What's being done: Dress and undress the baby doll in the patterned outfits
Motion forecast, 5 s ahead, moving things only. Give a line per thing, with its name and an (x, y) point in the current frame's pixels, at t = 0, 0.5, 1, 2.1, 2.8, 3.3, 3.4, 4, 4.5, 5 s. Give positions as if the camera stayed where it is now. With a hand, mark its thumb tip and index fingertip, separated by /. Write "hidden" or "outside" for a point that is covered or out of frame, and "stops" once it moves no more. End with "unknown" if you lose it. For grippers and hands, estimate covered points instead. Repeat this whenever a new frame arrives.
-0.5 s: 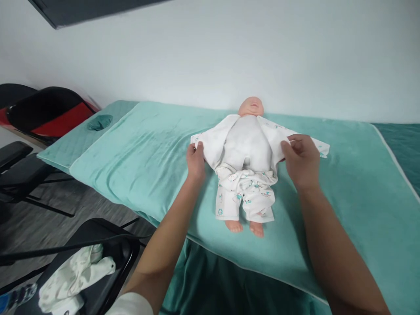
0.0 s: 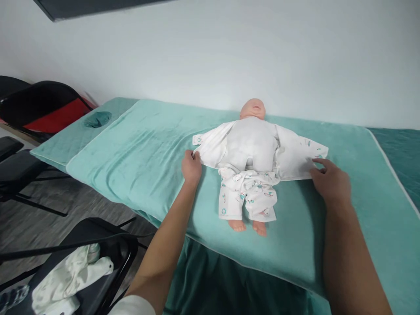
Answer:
white patterned baby pants: (248, 192) (248, 192) (247, 192) (248, 177) stops
white patterned baby shirt: (251, 145) (252, 136) stops
left hand: (197, 153)/(197, 156) (226, 162)/(226, 165) (232, 175)/(228, 171) (230, 144)/(227, 148) (228, 165)/(230, 153) (229, 163)/(231, 153) (230, 162)/(231, 151) (237, 153)/(237, 152) (237, 149)/(237, 148) (239, 153)/(239, 148)
right hand: (313, 170)/(311, 163) (273, 173)/(274, 174) (268, 182)/(274, 180) (269, 147)/(275, 152) (269, 165)/(269, 164) (270, 160)/(274, 164) (272, 159)/(276, 163) (265, 159)/(271, 151) (267, 157)/(273, 150) (264, 160)/(272, 151)

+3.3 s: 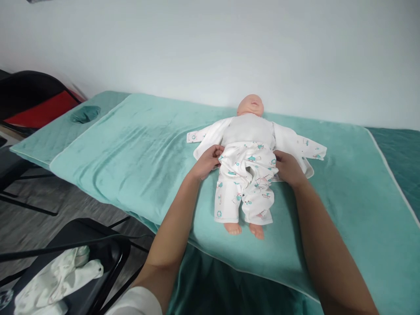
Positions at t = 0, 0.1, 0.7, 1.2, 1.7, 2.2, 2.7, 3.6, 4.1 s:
left hand: (225, 163)/(227, 152) (226, 161)/(227, 151) (233, 153)/(233, 151) (232, 148)/(233, 148) (235, 153)/(235, 147) (235, 154)/(235, 147) (235, 151)/(234, 148) (226, 151)/(223, 146) (228, 148)/(226, 143)
right hand: (267, 160)/(271, 164) (269, 158)/(273, 164) (262, 158)/(269, 150) (264, 157)/(270, 149) (260, 160)/(269, 151) (258, 158)/(258, 151) (261, 158)/(259, 150) (270, 155)/(270, 150) (268, 152)/(269, 149)

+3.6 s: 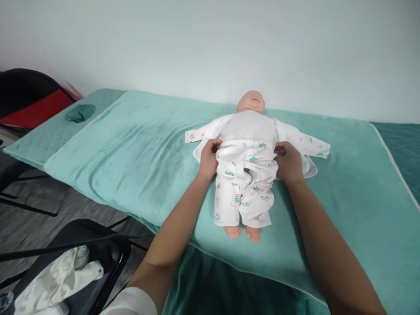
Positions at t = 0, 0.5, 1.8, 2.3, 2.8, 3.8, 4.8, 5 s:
white patterned baby pants: (245, 179) (245, 181) (244, 174) (244, 173) (244, 171) (242, 170) stops
left hand: (226, 150)/(223, 144) (228, 146)/(226, 141) (236, 129)/(232, 132) (233, 119)/(231, 121) (229, 118)/(228, 118) (228, 144)/(231, 133) (225, 140)/(230, 141) (228, 142)/(232, 143)
right hand: (271, 153)/(272, 148) (270, 150)/(271, 146) (263, 128)/(266, 135) (263, 122)/(265, 128) (265, 122)/(265, 126) (268, 145)/(264, 139) (261, 143)/(260, 141) (257, 145)/(259, 142)

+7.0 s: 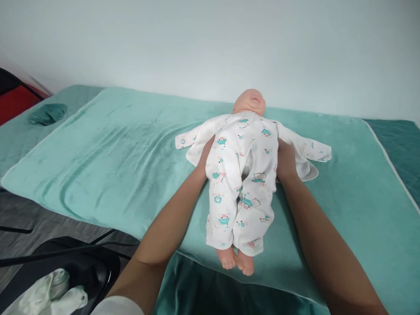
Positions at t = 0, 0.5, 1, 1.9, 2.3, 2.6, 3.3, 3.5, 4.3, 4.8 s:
white patterned baby pants: (241, 181) (241, 179) (240, 179) (240, 180) (240, 188) (241, 184) (245, 186) (243, 188) (242, 200) (241, 196)
left hand: (224, 142)/(225, 137) (221, 145)/(225, 134) (218, 123)/(221, 118) (232, 118)/(233, 118) (220, 144)/(223, 134) (216, 147)/(220, 138) (214, 147)/(217, 143) (207, 148)/(213, 143) (211, 149)/(217, 145) (220, 152)/(222, 143)
right hand: (264, 145)/(263, 149) (263, 145)/(261, 141) (277, 137)/(272, 133) (262, 123)/(263, 125) (245, 164)/(241, 149) (244, 164)/(232, 155) (255, 168)/(247, 174) (233, 203)/(230, 206) (220, 261)/(217, 264) (260, 260)/(256, 243)

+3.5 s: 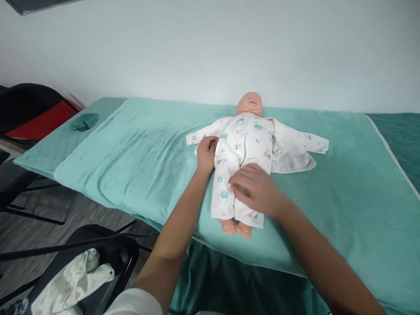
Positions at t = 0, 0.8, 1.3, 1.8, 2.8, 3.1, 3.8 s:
left hand: (213, 144)/(219, 140) (217, 144)/(222, 142) (225, 147)/(226, 139) (214, 146)/(220, 145) (236, 168)/(237, 150) (233, 165)/(235, 153) (215, 177)/(218, 183)
right hand: (235, 186)/(232, 188) (225, 231)/(222, 233) (259, 235)/(255, 219) (257, 255)/(253, 253) (259, 169)/(258, 165) (257, 173)/(257, 172) (274, 195)/(263, 193)

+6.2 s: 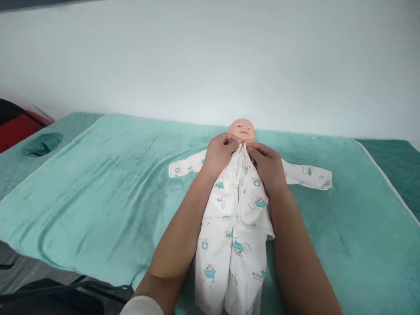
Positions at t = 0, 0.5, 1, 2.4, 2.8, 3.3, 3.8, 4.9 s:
left hand: (240, 139)/(240, 144) (244, 145)/(246, 147) (238, 154)/(244, 146) (241, 147)/(244, 149) (237, 149)/(245, 149) (227, 157)/(233, 156) (236, 170)/(233, 170) (241, 170)/(239, 172)
right hand: (248, 148)/(243, 148) (242, 152)/(243, 151) (242, 155)/(245, 150) (251, 154)/(244, 155) (253, 153)/(243, 152) (246, 165)/(246, 158) (241, 173)/(247, 177) (239, 178)/(242, 170)

